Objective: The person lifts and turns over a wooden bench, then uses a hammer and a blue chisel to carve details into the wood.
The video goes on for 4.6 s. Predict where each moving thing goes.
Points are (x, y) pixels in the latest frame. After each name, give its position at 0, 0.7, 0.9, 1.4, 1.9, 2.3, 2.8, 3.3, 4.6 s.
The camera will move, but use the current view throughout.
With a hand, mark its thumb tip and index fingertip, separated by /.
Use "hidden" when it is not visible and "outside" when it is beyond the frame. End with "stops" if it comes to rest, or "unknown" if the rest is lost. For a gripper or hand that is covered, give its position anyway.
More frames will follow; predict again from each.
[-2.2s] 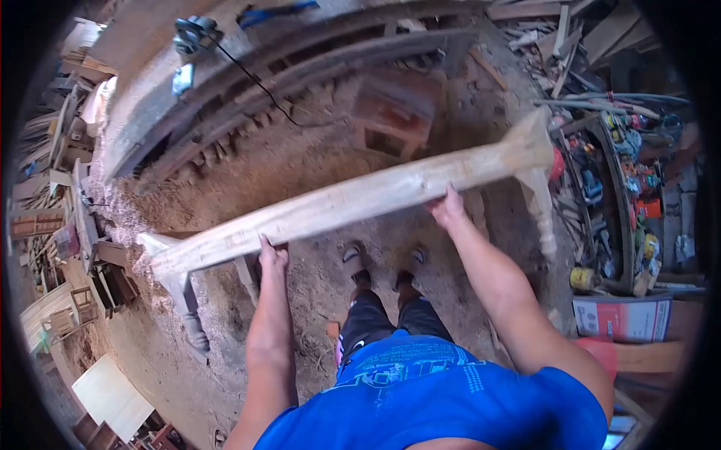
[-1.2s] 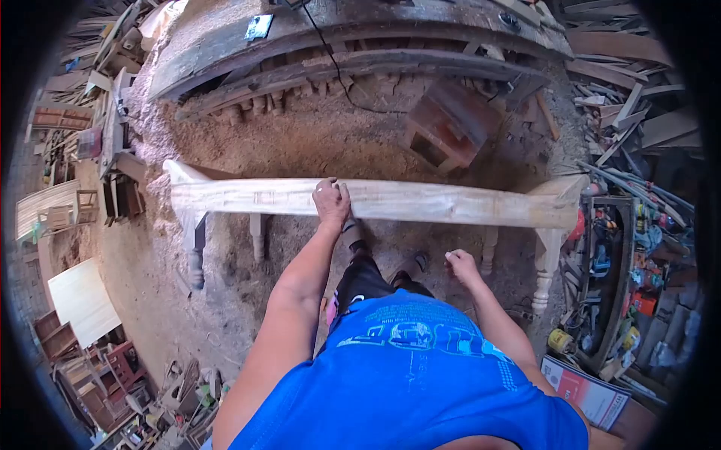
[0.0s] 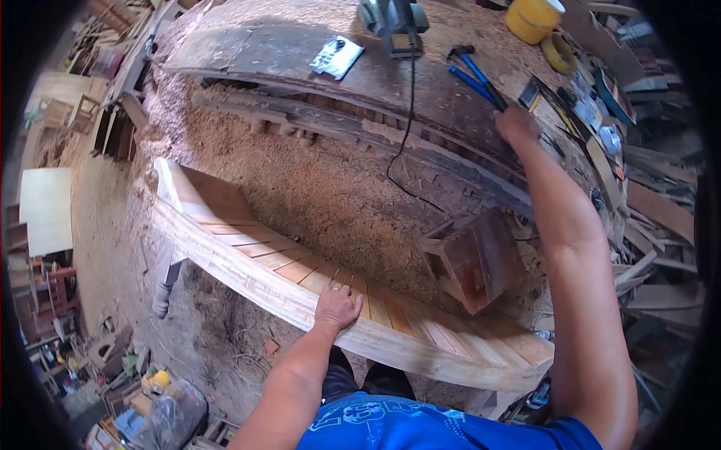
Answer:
pale wooden bench: (332, 301) (333, 308) (332, 311) (357, 333) stops
claw hammer with blue and black handle: (478, 74) (483, 99) (452, 239) (413, 338) (404, 363) (415, 368) (421, 372) (417, 374) (399, 368)
blue rod-handled chisel punch: (482, 90) (479, 135) (431, 270) (392, 366) (334, 354) (346, 355) stops
left hand: (360, 296)/(348, 297) (360, 296)/(348, 298) (361, 296)/(348, 297) (373, 337)/(378, 338) (344, 366)/(342, 367) (344, 369)/(346, 372) (342, 371)/(341, 373) (342, 370)/(340, 372) (344, 368)/(336, 367)
right hand: (498, 114)/(513, 111) (480, 157)/(482, 167) (422, 290)/(427, 290) (384, 384)/(385, 384) (398, 401)/(401, 400) (411, 404)/(418, 396) (416, 412)/(421, 402) (413, 414)/(418, 405) (404, 406)/(412, 404)

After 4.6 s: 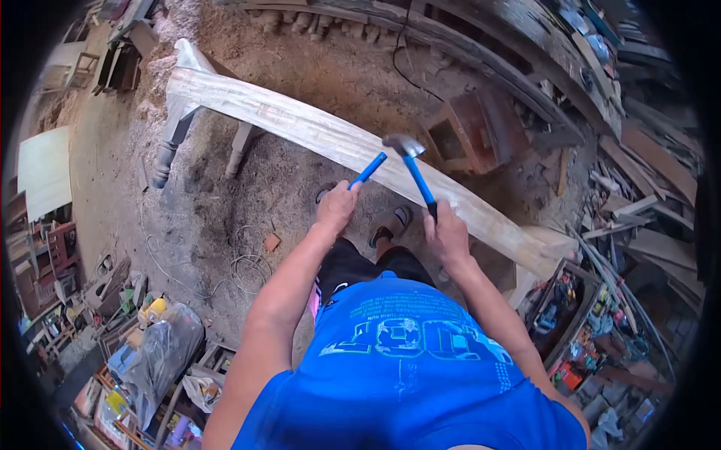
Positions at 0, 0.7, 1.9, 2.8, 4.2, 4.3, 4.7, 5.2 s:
claw hammer with blue and black handle: (417, 177) (445, 174) (428, 177) (512, 289) (536, 306) (538, 305) (544, 301) (572, 291)
blue rod-handled chisel punch: (360, 178) (361, 165) (368, 164) (481, 247) (543, 252) stops
left hand: (357, 180)/(347, 189) (358, 169)/(355, 187) (363, 168)/(353, 181) (485, 248)/(469, 257) (544, 256)/(528, 253) (544, 255)/(528, 253) (544, 255)/(528, 252) (541, 253)/(529, 247)
right hand: (428, 212)/(437, 209) (441, 208)/(445, 209) (433, 205)/(443, 204) (498, 305)/(494, 308) (527, 314)/(520, 318) (529, 313)/(522, 317) (533, 311)/(526, 315) (561, 305)/(560, 309)

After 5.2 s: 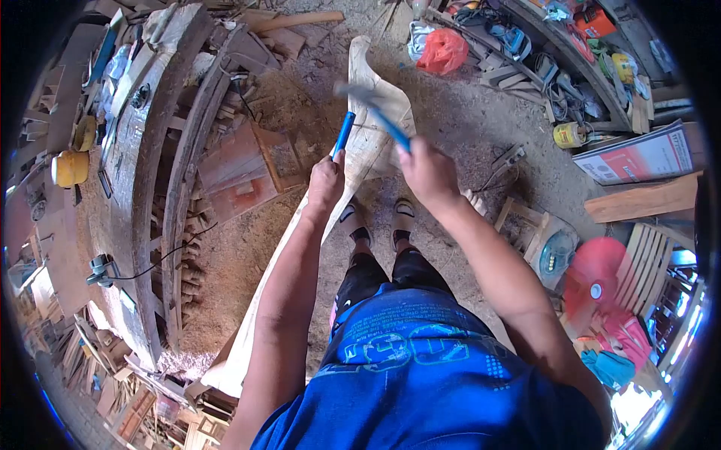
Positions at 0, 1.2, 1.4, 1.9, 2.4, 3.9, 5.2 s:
claw hammer with blue and black handle: (383, 120) (433, 142) (458, 142) (470, 121) (450, 103) (394, 103) (441, 84)
blue rod-handled chisel punch: (340, 144) (346, 129) (357, 126) (367, 124) (361, 126) (360, 131) (345, 52)
left hand: (340, 152)/(335, 167) (347, 133)/(347, 159) (360, 130)/(358, 154) (369, 129)/(366, 154) (363, 131)/(361, 156) (363, 134)/(356, 152) (348, 54)/(341, 78)
right hand: (406, 150)/(416, 147) (437, 174)/(446, 170) (462, 169)/(469, 161) (479, 146)/(482, 129) (462, 129)/(464, 112) (422, 125)/(417, 101) (448, 109)/(453, 100)

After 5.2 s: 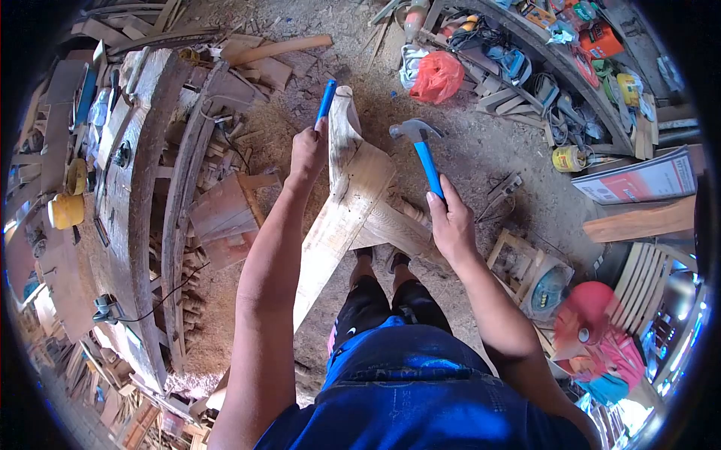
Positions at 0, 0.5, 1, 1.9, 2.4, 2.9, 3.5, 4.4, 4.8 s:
claw hammer with blue and black handle: (426, 161) (394, 101) (345, 62) (401, 109) (378, 89) (369, 94) (406, 123) (375, 66) (361, 65)
left hand: (324, 118)/(320, 141) (326, 118)/(319, 142) (323, 118)/(317, 142) (326, 121)/(324, 150) (328, 123)/(323, 147) (329, 122)/(324, 146) (325, 124)/(330, 154) (329, 122)/(325, 146) (328, 122)/(324, 145)
right hand: (432, 194)/(440, 178) (409, 144)/(417, 114) (366, 101)/(369, 68) (408, 140)/(416, 118) (390, 120)/(398, 89) (388, 128)/(389, 104) (413, 156)/(421, 138) (388, 110)/(393, 76) (377, 106)/(377, 75)

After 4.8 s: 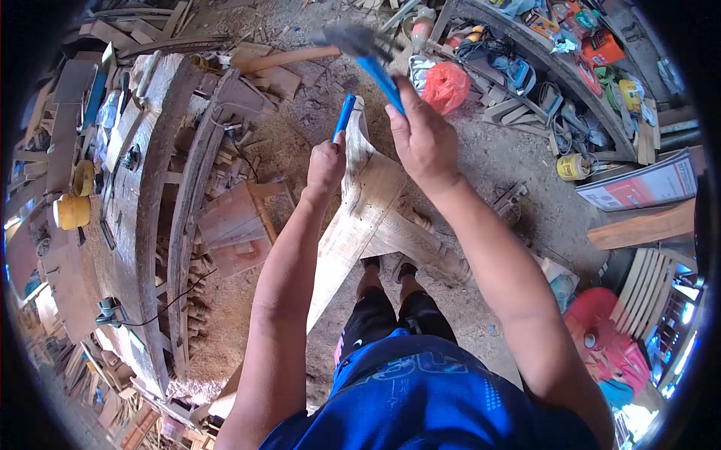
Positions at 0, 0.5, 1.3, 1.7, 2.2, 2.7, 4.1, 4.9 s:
claw hammer with blue and black handle: (379, 77) (428, 121) (421, 124) (403, 108) (358, 95) (388, 126) (372, 121) (356, 139)
blue rod-handled chisel punch: (341, 126) (323, 126) (333, 131) (333, 126) (334, 125) (322, 143) (331, 151) (330, 155)
left hand: (342, 132)/(336, 154) (324, 125)/(334, 158) (334, 134)/(335, 162) (334, 133)/(331, 158) (334, 134)/(328, 158) (320, 144)/(330, 175) (331, 158)/(326, 180) (330, 161)/(326, 180)
right hand: (393, 117)/(394, 87) (431, 151)/(439, 130) (428, 157)/(435, 137) (414, 143)/(422, 119) (380, 129)/(378, 99) (402, 157)/(405, 128) (392, 158)/(395, 127) (391, 163)/(381, 132)

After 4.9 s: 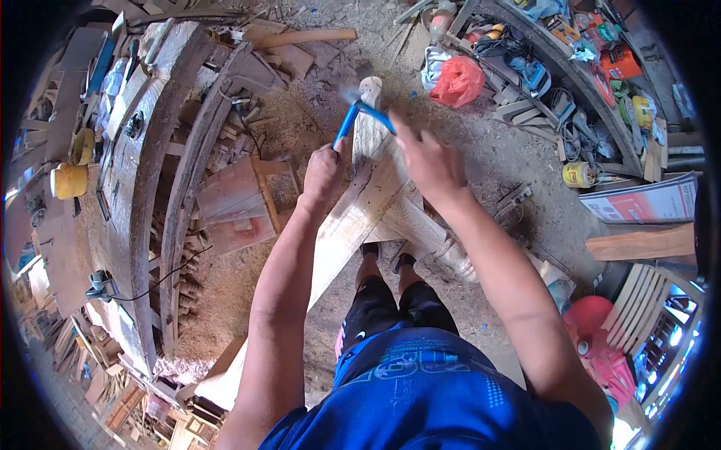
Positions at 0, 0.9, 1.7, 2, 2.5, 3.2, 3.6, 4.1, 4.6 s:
claw hammer with blue and black handle: (376, 116) (427, 147) (411, 131) (376, 116) (375, 117) (431, 162) (423, 160) (414, 150) (381, 135)
blue rod-handled chisel punch: (344, 133) (348, 133) (348, 134) (348, 137) (346, 137) (343, 153) stops
left hand: (344, 139)/(336, 159) (347, 137)/(353, 168) (347, 142)/(350, 166) (349, 142)/(350, 164) (346, 140)/(352, 166) (343, 158)/(350, 186) (345, 164)/(347, 190) (346, 163)/(345, 185) (347, 161)/(342, 183)
right hand: (409, 145)/(404, 111) (434, 178)/(443, 154) (423, 165)/(430, 136) (406, 148)/(397, 115) (407, 149)/(398, 121) (439, 190)/(447, 169) (434, 191)/(441, 167) (428, 183)/(433, 157) (407, 163)/(406, 133)

